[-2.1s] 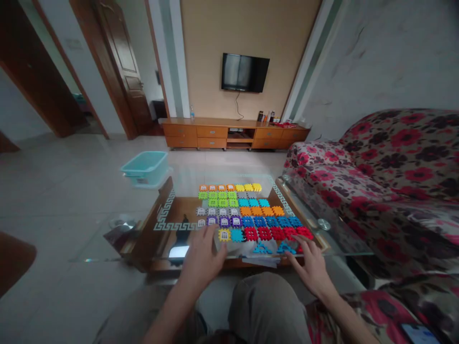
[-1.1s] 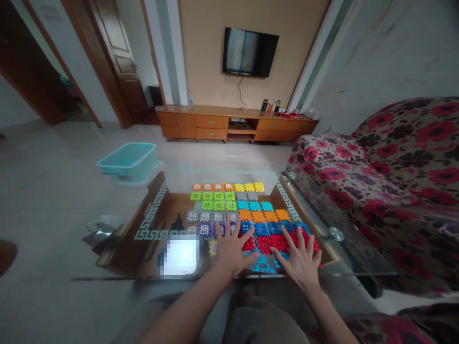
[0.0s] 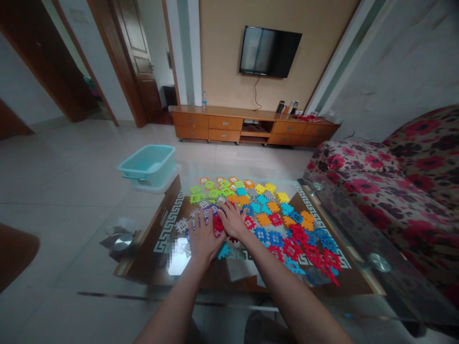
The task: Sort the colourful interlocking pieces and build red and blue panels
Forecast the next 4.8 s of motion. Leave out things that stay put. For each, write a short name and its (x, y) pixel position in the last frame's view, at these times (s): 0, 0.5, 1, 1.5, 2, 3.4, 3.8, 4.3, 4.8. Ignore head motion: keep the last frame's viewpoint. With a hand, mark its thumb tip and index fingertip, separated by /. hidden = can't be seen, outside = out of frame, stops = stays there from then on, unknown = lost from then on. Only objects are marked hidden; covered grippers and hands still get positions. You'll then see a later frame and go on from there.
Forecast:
pile of colourful interlocking pieces: (251, 220) (244, 218) (247, 216) (249, 214) (246, 218) (239, 218) (237, 218) (232, 219) (232, 218)
left hand: (223, 230)/(211, 210) (224, 238)/(210, 216) (228, 234)/(215, 211) (223, 230)/(203, 208) (209, 221)/(199, 208) (225, 243)/(212, 220) (206, 228)/(198, 214) (199, 225)/(189, 215) (251, 254)/(244, 224)
right hand: (219, 211)/(219, 203) (258, 183)/(262, 178) (236, 181)/(238, 179) (200, 191)/(202, 190) (276, 196)/(274, 195) (271, 215)/(280, 209) (232, 202)/(240, 195) (261, 201)/(260, 199) (308, 234)/(310, 230)

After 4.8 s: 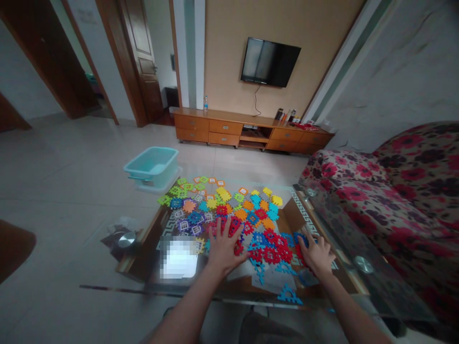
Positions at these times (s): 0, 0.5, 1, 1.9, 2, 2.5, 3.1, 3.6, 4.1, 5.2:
pile of colourful interlocking pieces: (231, 220) (229, 217) (228, 217) (222, 216) (222, 217) (228, 219) stops
light blue triangular piece: (288, 295) (288, 295) (288, 295) (288, 295) (288, 295) (286, 291) (281, 279) hidden hidden hidden
left hand: (248, 254)/(242, 226) (229, 234)/(229, 222) (220, 231)/(220, 215) unknown
right hand: (300, 237)/(303, 234) (297, 231)/(301, 231) (299, 225)/(303, 227) (213, 201)/(213, 199) (231, 211)/(233, 208) (289, 305)/(285, 286) (284, 288)/(282, 282) (228, 213)/(226, 214) (306, 261)/(306, 257) (264, 238)/(270, 229)

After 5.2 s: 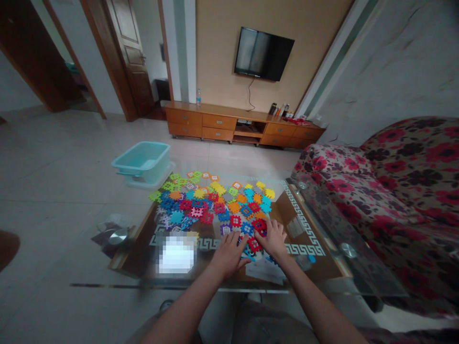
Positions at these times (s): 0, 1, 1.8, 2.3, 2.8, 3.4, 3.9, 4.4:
pile of colourful interlocking pieces: (219, 210) (214, 206) (214, 205) (215, 203) (213, 202) stops
left hand: (250, 262)/(249, 237) (228, 230)/(231, 226) (192, 211)/(179, 198) (229, 243)/(235, 235) (191, 207)/(188, 197) (191, 210)/(185, 202) (182, 209)/(173, 202) (181, 211)/(172, 201)
right hand: (256, 230)/(262, 221) (221, 202)/(227, 198) (260, 254)/(261, 232) (263, 245)/(265, 247) (244, 209)/(241, 214) (265, 192)/(269, 190) (195, 187)/(194, 178) (248, 182)/(251, 181)

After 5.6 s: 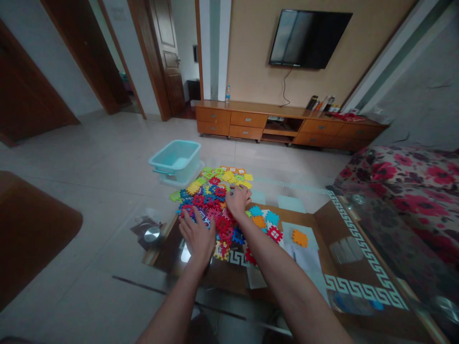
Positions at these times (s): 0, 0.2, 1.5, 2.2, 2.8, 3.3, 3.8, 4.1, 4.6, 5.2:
left hand: (211, 218)/(193, 208) (209, 218)/(192, 207) (219, 237)/(205, 218) (202, 221)/(196, 211) (214, 229)/(207, 215) (210, 223)/(203, 215) (214, 230)/(208, 217) (223, 242)/(220, 225) (262, 273)/(271, 262) (246, 260)/(253, 258)
right hand: (229, 192)/(230, 187) (208, 197)/(203, 194) (282, 271)/(286, 251) (263, 218)/(265, 208) (266, 260)/(262, 243) (239, 230)/(245, 211) (266, 241)/(265, 239) (272, 263)/(274, 250) (271, 250)/(270, 230) (272, 244)/(272, 233)

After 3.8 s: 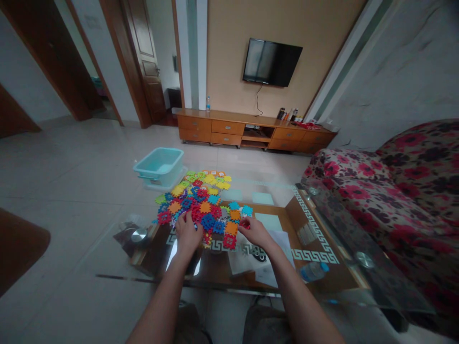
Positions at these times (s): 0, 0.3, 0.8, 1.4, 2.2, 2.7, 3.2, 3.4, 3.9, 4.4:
red square interlocking piece: (229, 242) (229, 242) hidden hidden (224, 238) (220, 232) (221, 228) (221, 229) (226, 232) (224, 236)
light blue square interlocking piece: (247, 211) (247, 211) (247, 211) (247, 211) (258, 216) (202, 208) stops
left hand: (197, 223)/(192, 212) (205, 231)/(203, 218) (237, 251)/(244, 241) (225, 243)/(230, 241) (221, 245)/(221, 235) (221, 238)/(216, 225) (217, 224)/(218, 224) (221, 229)/(218, 224) (229, 230)/(227, 221) (224, 229)/(229, 220)
right hand: (240, 226)/(239, 225) (245, 242)/(247, 233) (245, 234)/(244, 219) (246, 229)/(246, 221) (258, 217)/(261, 214) (246, 216)/(248, 212) (246, 231)/(251, 225) (253, 233)/(256, 223) (248, 237)/(249, 223) (244, 243)/(242, 227)

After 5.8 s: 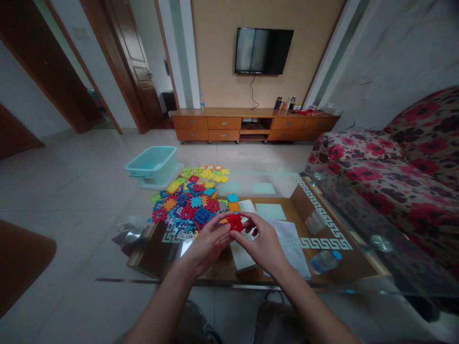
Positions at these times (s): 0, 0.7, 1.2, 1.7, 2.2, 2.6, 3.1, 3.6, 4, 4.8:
red square interlocking piece: (231, 223) (231, 225) (229, 231) (231, 233) (232, 233) (230, 236) (227, 233) (221, 223) stops
red square lattice piece: (237, 223) (235, 226) (233, 230) (235, 232) (235, 233) (234, 235) (230, 232) (224, 224) stops
left hand: (231, 225)/(232, 214) (230, 226)/(230, 213) (230, 227)/(228, 222) (232, 229)/(230, 225) (231, 228)/(230, 225) (229, 227)/(231, 224) (226, 223)/(227, 223) (219, 214)/(217, 206) (220, 215)/(220, 209) (222, 216)/(221, 210)
right hand: (233, 232)/(238, 215) (231, 234)/(234, 218) (233, 246)/(231, 220) (237, 244)/(232, 224) (237, 245)/(232, 226) (235, 247)/(230, 226) (231, 245)/(229, 219) (222, 234)/(227, 230) stops

